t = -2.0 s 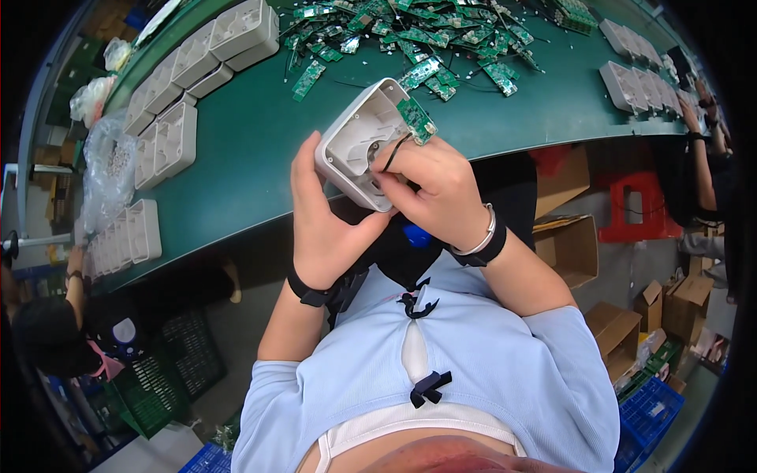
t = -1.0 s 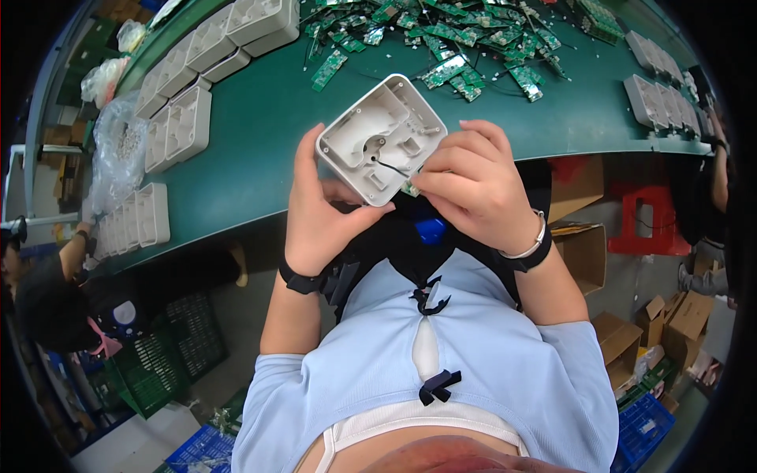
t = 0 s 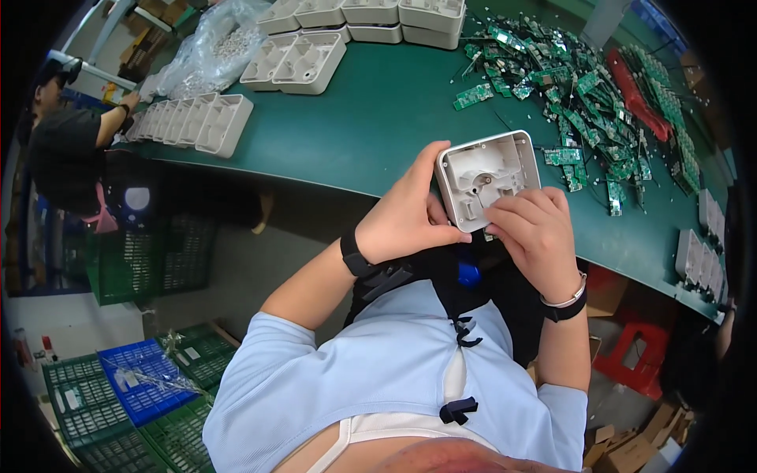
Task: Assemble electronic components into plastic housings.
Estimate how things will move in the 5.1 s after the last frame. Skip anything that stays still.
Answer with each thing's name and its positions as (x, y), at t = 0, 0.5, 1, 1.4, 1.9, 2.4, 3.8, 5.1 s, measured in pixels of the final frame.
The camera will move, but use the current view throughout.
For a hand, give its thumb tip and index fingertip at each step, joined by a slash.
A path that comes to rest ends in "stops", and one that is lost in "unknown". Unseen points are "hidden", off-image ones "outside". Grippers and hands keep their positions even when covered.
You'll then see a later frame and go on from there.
white plastic housing: (487, 180) (576, 203) (667, 247) (674, 244) (684, 252) (689, 258) stops
white plastic housing: (310, 63) (310, 63) (299, 60) (339, 110) (430, 168) (446, 166) (486, 189) (504, 196)
white plastic housing: (267, 63) (267, 63) (273, 52) (304, 90) (393, 117) (404, 115) stops
green circuit board with wire: (488, 234) (578, 268) (659, 277) hidden hidden hidden hidden hidden
green circuit board with wire: hidden hidden hidden hidden hidden (630, 175) (652, 190) (575, 230)
left hand: (465, 240)/(445, 146) (326, 103)/(293, 65) (303, 88)/(273, 69) (326, 153)/(297, 117) (413, 228)/(396, 170) (428, 220)/(411, 167) (450, 235)/(463, 185) (467, 240)/(476, 156)
right hand: (494, 228)/(493, 212) (580, 261)/(580, 254) (662, 272)/(664, 266) (673, 272)/(675, 266) (683, 257)/(686, 245) (629, 192)/(633, 184) (681, 194)/(675, 183) (516, 221)/(517, 213)

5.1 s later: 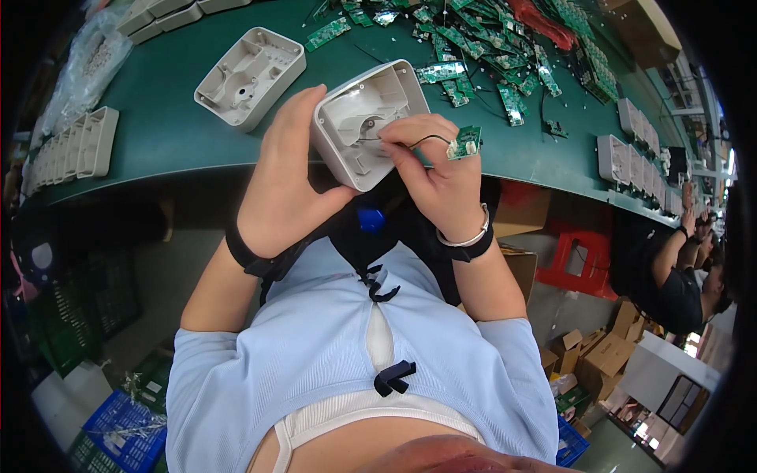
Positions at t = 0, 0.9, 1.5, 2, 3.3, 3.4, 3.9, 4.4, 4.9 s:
white plastic housing: (370, 124) (357, 123) (350, 124) (370, 122) (568, 150) (580, 153) (585, 151) (591, 153) (591, 153)
white plastic housing: (250, 78) (250, 78) (250, 78) (250, 78) (250, 78) (250, 78) (250, 77) (246, 94) (278, 100)
green circuit board with wire: (465, 143) (430, 123) (386, 154) (398, 188) (574, 194) (576, 193) (584, 188) (592, 184) (592, 184)
green circuit board with wire: (555, 128) (555, 128) (555, 128) (555, 128) (555, 128) (555, 128) (555, 128) (539, 118) (506, 129)
left hand: (343, 183)/(324, 88) (334, 180)/(315, 88) (322, 178)/(309, 89) (354, 180)/(329, 82) (227, 124)/(176, 73) (213, 120)/(164, 78) (233, 116)/(184, 78) (235, 135)/(173, 92) (265, 147)/(202, 86)
right hand: (392, 148)/(388, 138) (383, 148)/(386, 132) (400, 168)/(389, 144) (414, 187)/(395, 182) (579, 187)/(580, 182) (590, 185)/(590, 180) (595, 176)/(594, 160) (539, 128)/(537, 108) (512, 143)/(504, 121)

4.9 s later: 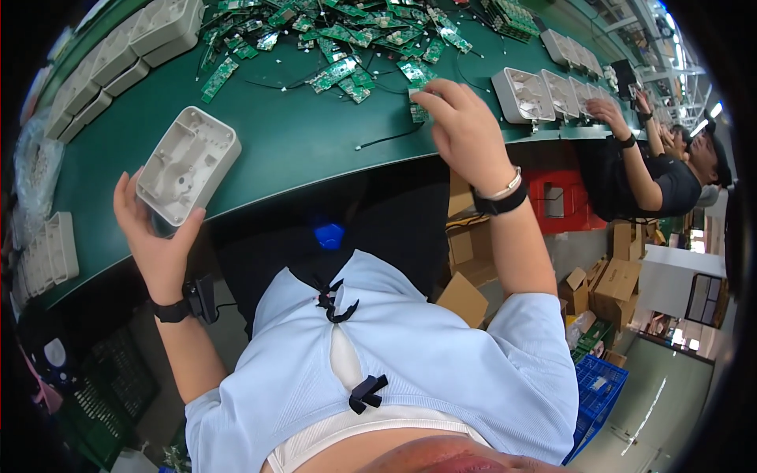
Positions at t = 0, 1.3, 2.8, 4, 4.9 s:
white plastic housing: (188, 166) (252, 167) (265, 165) (271, 170) (278, 165)
green circuit board with wire: (419, 105) (393, 119) (332, 135) (307, 210) (301, 228)
left hand: (197, 209)/(126, 173) (265, 219)/(194, 151) (278, 217)/(212, 143) (285, 220)/(216, 145) (294, 222)/(225, 150)
right hand: (430, 116)/(413, 98) (373, 145)/(366, 129) (329, 144)/(325, 115) (323, 217)/(304, 200) (311, 209)/(300, 196)

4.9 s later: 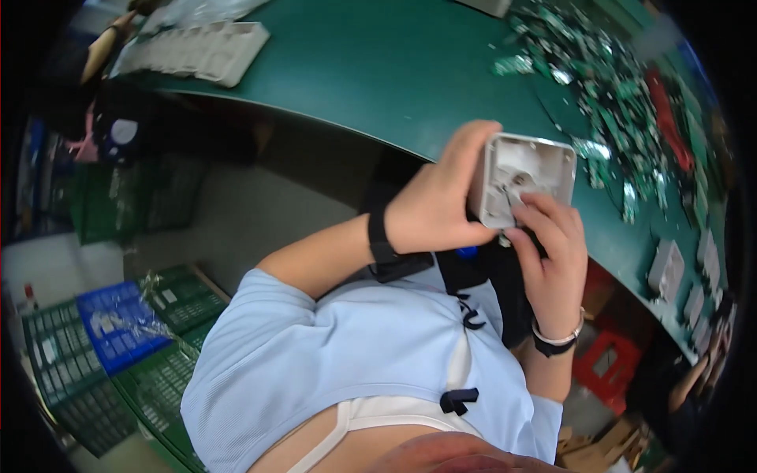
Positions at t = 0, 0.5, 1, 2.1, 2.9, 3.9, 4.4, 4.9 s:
white plastic housing: (528, 181) (542, 196) (606, 231) (672, 275) (684, 288) stops
white plastic housing: (237, 53) (237, 53) (203, 69) (384, 120) (465, 139) (526, 167) (554, 190) (554, 197)
white plastic housing: (207, 51) (207, 51) (180, 62) (363, 67) (450, 81) (500, 106) stops
white plastic housing: (182, 50) (182, 50) (155, 62) (329, 36) (416, 41) (420, 87) stops
green circuit board with wire: (505, 240) (528, 254) (587, 278) (662, 308) hidden hidden hidden hidden
green circuit board with wire: hidden hidden hidden hidden hidden (672, 246) (613, 249) (603, 240)
left hand: (490, 226)/(491, 126) (321, 79)/(277, 18) (180, 74)/(177, 59) (363, 116)/(335, 53) (451, 134)/(424, 58) (494, 214)/(523, 168) (507, 229)/(553, 155) (513, 239)/(555, 159)
right hand: (517, 231)/(521, 216) (540, 247)/(540, 236) (597, 278)/(599, 266) (667, 302)/(669, 295) (665, 248)/(670, 233) (680, 258)/(682, 253) (560, 217)/(567, 210) (544, 213)/(554, 204)

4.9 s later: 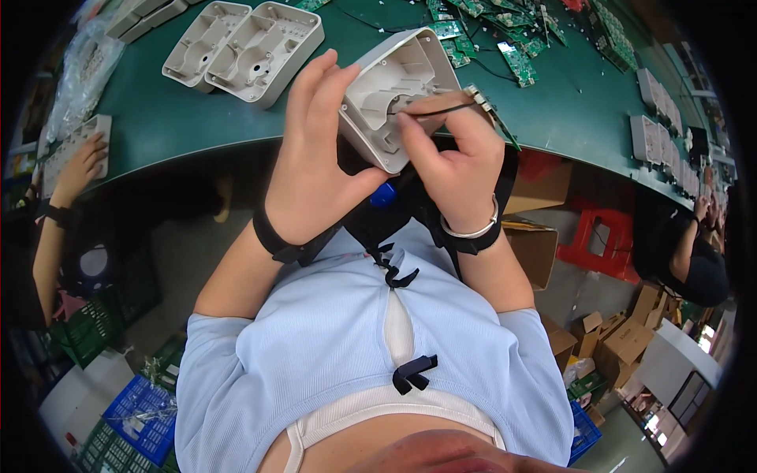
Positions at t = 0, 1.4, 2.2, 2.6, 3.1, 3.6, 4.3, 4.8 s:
white plastic housing: (397, 99) (393, 104) (414, 115) (432, 108) (413, 98) (503, 115) (629, 128) (638, 130)
white plastic housing: (265, 52) (265, 52) (265, 52) (265, 52) (265, 52) (265, 52) (343, 72) (408, 76)
white plastic housing: (206, 44) (206, 44) (206, 44) (206, 44) (206, 44) (206, 44) (260, 76) (326, 52)
green circuit board with wire: (493, 116) (419, 160) (426, 181) (432, 180) (432, 174) (479, 192) (623, 158) hidden
left hand: (387, 166)/(357, 62) (373, 167)/(354, 68) (383, 172)/(384, 75) (389, 167)/(398, 62) (395, 171)/(385, 68) (311, 137)/(258, 60) (296, 131)/(294, 106) (347, 125)/(356, 96)
right hand: (404, 122)/(410, 107) (433, 162)/(427, 147) (439, 186)/(430, 174) (446, 192)/(442, 180) (433, 170)/(438, 150) (498, 183)/(496, 172) (627, 157)/(627, 147) (571, 74)/(574, 62)

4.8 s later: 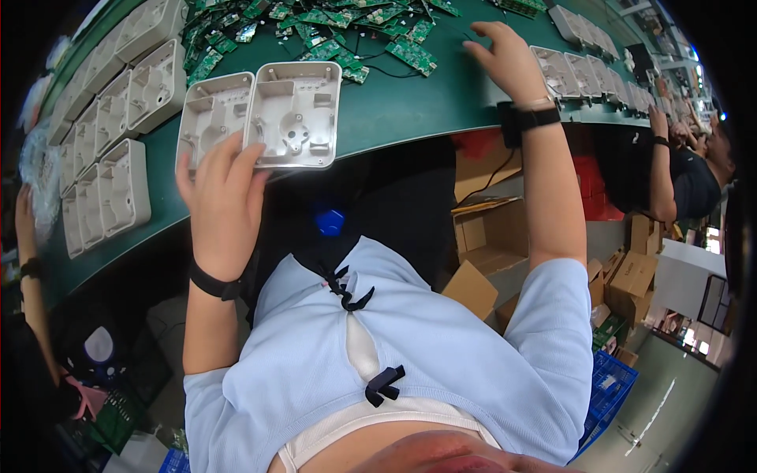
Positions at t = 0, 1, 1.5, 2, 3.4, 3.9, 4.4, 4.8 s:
white plastic housing: (295, 115) (339, 120) (328, 114) (337, 116) (343, 119) (349, 126) (346, 123) (341, 125)
green circuit board with wire: hidden outside (446, 40) (404, 84) (412, 109) (370, 181) stops
left hand: (260, 177)/(257, 149) (335, 187)/(327, 156) (321, 185)/(317, 113) (318, 176)/(303, 82) (326, 182)/(300, 95) (329, 188)/(305, 99) (332, 187)/(304, 100) (329, 189)/(295, 102)
right hand: (474, 42)/(474, 29) outside/(491, 2) (412, 72)/(406, 62) (350, 140)/(347, 126) (401, 125)/(414, 112) (379, 191)/(378, 180) (375, 179)/(374, 164) (375, 174)/(363, 160)

